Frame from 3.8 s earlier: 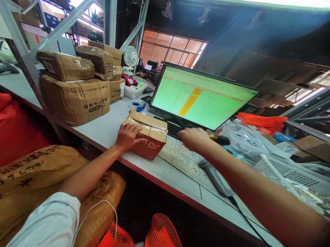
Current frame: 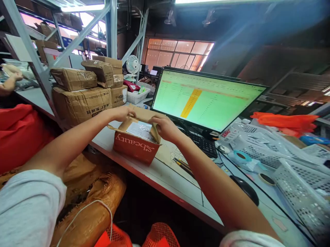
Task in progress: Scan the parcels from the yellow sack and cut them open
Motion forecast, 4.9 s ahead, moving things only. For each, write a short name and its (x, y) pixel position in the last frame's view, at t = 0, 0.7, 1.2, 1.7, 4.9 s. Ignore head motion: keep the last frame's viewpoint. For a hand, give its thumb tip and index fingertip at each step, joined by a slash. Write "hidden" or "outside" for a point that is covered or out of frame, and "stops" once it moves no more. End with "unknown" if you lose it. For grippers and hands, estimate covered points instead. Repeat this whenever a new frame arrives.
brown Sbeauty cardboard box: (137, 139) (145, 135) (152, 140) (146, 143) (146, 126)
flat white printed sachet: (140, 130) (140, 130) (153, 140) (146, 150) hidden
left hand: (128, 114)/(134, 116) (137, 122)/(145, 126) (130, 109)/(139, 109) (116, 118)/(123, 116) unknown
right hand: (157, 126)/(147, 125) (180, 147)/(175, 145) (189, 167)/(182, 162) (183, 169)/(177, 164) (175, 130)/(174, 133)

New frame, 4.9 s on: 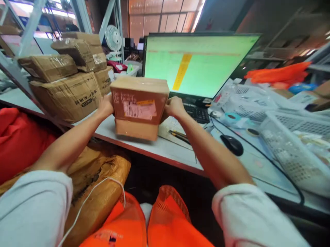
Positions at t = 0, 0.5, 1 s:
brown Sbeauty cardboard box: (139, 107) (120, 130) (132, 160)
right hand: (167, 106)/(167, 109) (173, 111)/(167, 110) (174, 177)/(162, 172)

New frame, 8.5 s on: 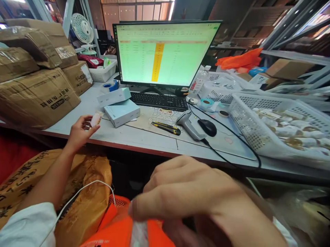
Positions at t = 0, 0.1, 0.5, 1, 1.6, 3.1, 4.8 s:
light blue product box: (114, 97) (114, 97) (113, 97) (119, 73) (138, 103) (148, 120) hidden
light blue product box: (122, 113) (122, 113) (122, 113) (122, 113) (122, 113) (122, 113) (134, 123)
small white-capped bottle: (95, 120) (92, 113) (88, 114) (91, 113) stops
grey barcode scanner: (190, 127) (190, 127) (190, 127) (189, 125) (189, 125) (185, 121) (187, 126)
left hand: (99, 126)/(93, 117) (94, 119)/(87, 111) (93, 114)/(89, 111) (91, 108)/(76, 99) (130, 109)/(118, 96) (137, 134)/(129, 113) (124, 116)/(116, 107)

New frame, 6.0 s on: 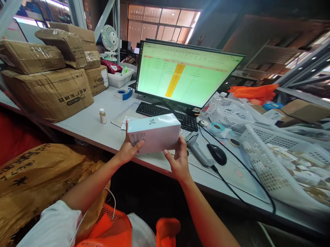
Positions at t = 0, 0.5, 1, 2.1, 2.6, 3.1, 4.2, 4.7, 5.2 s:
light blue product box: (154, 133) (152, 148) (148, 143) (153, 124) hidden hidden hidden hidden hidden
flat white printed sachet: (125, 123) (125, 123) (125, 123) (125, 123) (125, 123) (136, 124) (124, 123) stops
right hand: (165, 149)/(177, 132) (160, 177)/(173, 152) (163, 170)/(164, 152) (200, 148)/(204, 140) unknown

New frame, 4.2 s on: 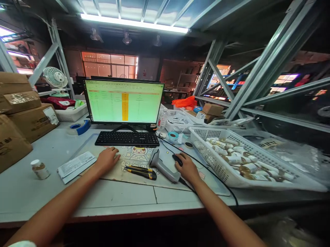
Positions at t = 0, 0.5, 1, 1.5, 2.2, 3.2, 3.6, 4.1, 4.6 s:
flat white printed sachet: (77, 167) (77, 167) (77, 167) (77, 167) (81, 162) (82, 161) (82, 161) (77, 166) (77, 166)
left hand: (119, 155)/(118, 153) (146, 145)/(145, 139) (152, 148)/(152, 140) (127, 150)/(126, 145) (89, 156)/(88, 156) (89, 161)/(85, 157) (90, 160)/(86, 155) (141, 149)/(138, 146) (154, 147)/(149, 149)

